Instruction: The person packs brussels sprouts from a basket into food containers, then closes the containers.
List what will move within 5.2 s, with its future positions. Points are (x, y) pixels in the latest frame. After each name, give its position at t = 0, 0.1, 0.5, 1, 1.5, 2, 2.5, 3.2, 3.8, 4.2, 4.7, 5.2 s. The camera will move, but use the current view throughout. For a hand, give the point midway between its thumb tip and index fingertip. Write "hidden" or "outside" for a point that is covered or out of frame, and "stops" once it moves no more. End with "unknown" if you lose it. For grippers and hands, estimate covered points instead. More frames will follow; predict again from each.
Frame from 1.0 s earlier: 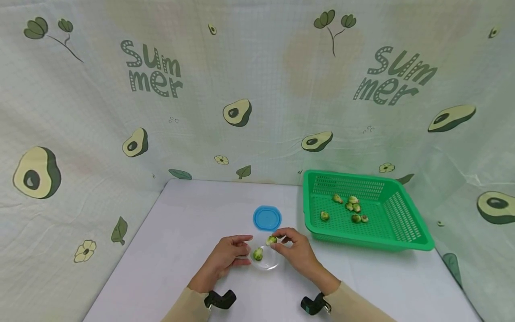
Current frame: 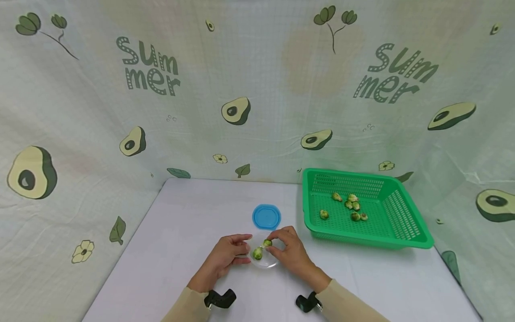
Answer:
green brussels sprout: (267, 243) (267, 243) (272, 257) stops
right hand: (268, 249) (268, 249) (268, 248) (269, 247) (271, 241) (302, 208) (328, 184) (328, 192) (327, 197) (326, 208) (323, 217) (324, 213)

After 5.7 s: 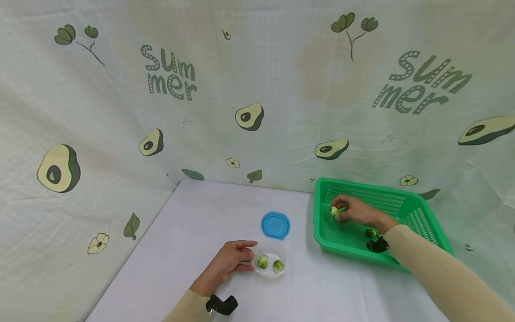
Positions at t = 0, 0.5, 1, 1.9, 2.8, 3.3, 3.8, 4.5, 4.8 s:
green brussels sprout: (334, 211) (335, 203) (336, 203) (338, 199) (327, 209) (312, 218) (295, 229) (284, 243) (282, 247)
right hand: (337, 214) (336, 205) (341, 205) (345, 200) (334, 212) (318, 223) (300, 234) (288, 248) (285, 250)

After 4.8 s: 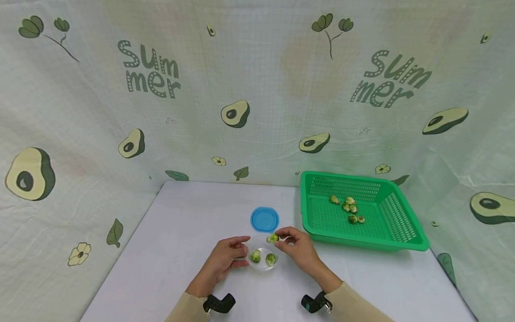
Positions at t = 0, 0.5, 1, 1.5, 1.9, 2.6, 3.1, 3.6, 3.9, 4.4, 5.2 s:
green brussels sprout: (273, 239) (268, 245) (266, 245) (264, 249) stops
right hand: (276, 242) (271, 250) (269, 250) (269, 250) (269, 249) (270, 248) (273, 243) (299, 215) (315, 198) (334, 179) (333, 182)

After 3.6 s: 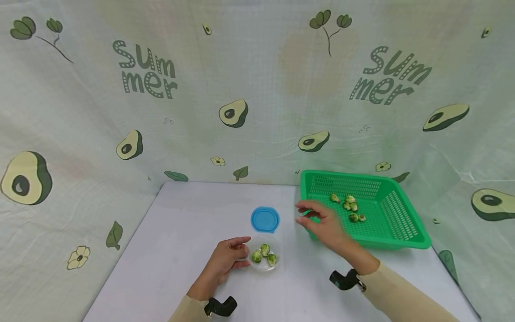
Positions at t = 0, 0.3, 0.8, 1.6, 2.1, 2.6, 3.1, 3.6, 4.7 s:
right hand: (299, 215) (315, 197) (333, 178) (333, 181) (333, 187) (333, 192) (333, 194) (336, 196) (329, 203)

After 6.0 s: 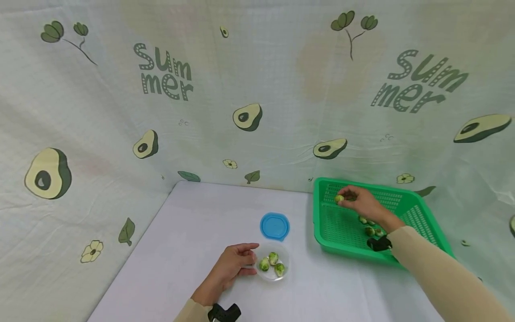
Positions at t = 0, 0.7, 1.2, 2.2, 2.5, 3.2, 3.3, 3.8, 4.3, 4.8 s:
green brussels sprout: (340, 199) (340, 195) (338, 196) (323, 206) (316, 211) (299, 228) (295, 233) (282, 250) (279, 257) (271, 265)
right hand: (341, 201) (343, 195) (343, 196) (326, 208) (319, 214) (301, 233) (297, 237) (283, 255) (278, 262) (272, 270)

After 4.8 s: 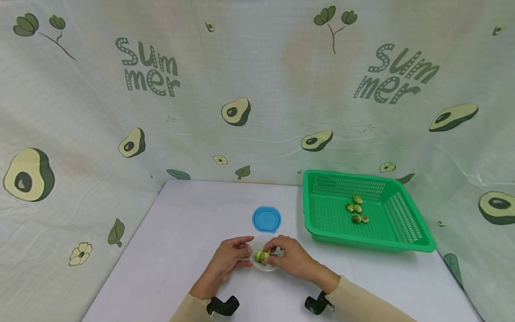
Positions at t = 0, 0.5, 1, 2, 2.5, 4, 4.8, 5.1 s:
right hand: (265, 261) (263, 264) (263, 264) (265, 253) (279, 237) (365, 178) (368, 187) (368, 190)

